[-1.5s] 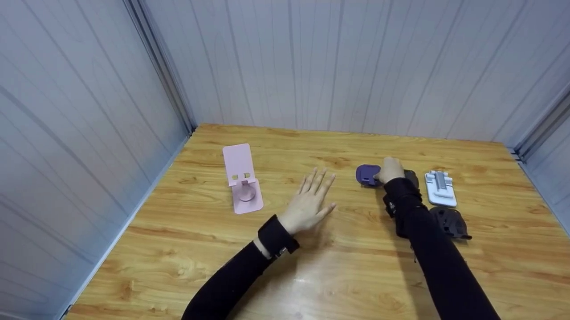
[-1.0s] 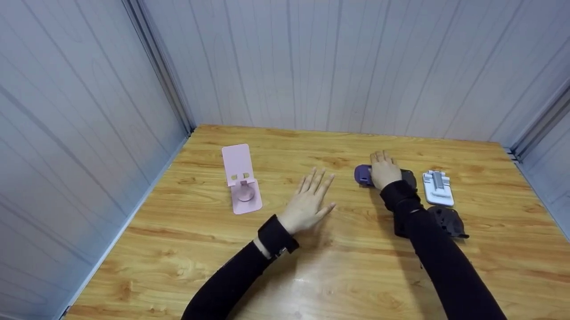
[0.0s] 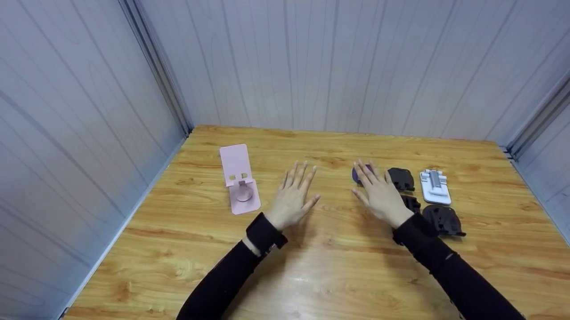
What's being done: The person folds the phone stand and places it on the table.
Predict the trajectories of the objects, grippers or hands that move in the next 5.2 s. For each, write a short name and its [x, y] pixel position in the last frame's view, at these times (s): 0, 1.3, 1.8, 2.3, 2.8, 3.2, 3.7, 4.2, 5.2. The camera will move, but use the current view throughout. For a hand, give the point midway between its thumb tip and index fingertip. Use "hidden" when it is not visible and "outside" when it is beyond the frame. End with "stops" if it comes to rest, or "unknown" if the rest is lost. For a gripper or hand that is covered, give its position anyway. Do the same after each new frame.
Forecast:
pink phone stand: [240, 179] [240, 179] [240, 179] [240, 179] [240, 179] [239, 176] [243, 176] [259, 173] [312, 193]
left hand: [314, 180] [277, 159] [241, 148] [216, 150] [219, 158] [225, 164] [230, 164] [247, 160] [298, 180]
right hand: [352, 176] [361, 199] [361, 199] [362, 200] [352, 203] [349, 205] [346, 204] [337, 192] [329, 199]

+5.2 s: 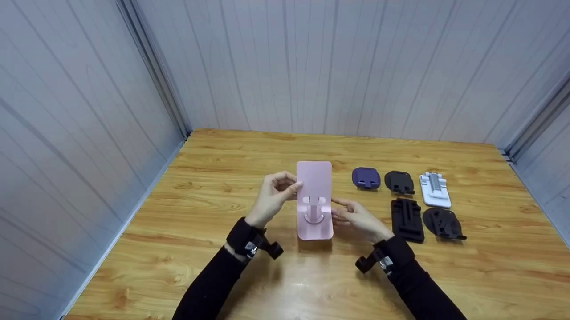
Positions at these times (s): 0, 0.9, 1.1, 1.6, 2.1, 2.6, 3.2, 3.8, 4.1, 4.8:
pink phone stand: [314, 200] [328, 209] [330, 209] [331, 205] [335, 201] [338, 202] [340, 195] [339, 198] stops
left hand: [299, 184] [313, 193] [313, 194] [315, 193] [320, 195] [323, 199] [324, 188] [328, 192] stops
right hand: [329, 203] [332, 214] [335, 215] [337, 209] [350, 194] [354, 186] [354, 188] [350, 195] [349, 194] [346, 198]

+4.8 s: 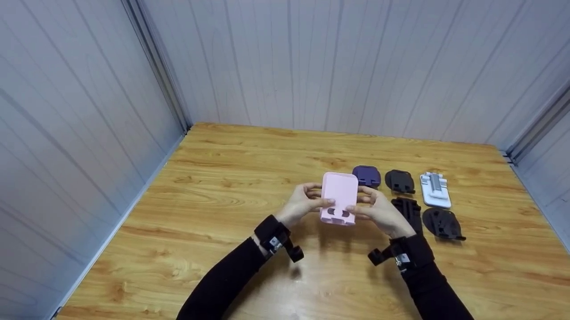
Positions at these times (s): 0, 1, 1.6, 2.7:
pink phone stand: [339, 198] [339, 199] [350, 202] [369, 210]
left hand: [328, 193] [329, 199] [327, 186] [306, 186]
right hand: [346, 196] [347, 197] [358, 195] [374, 209]

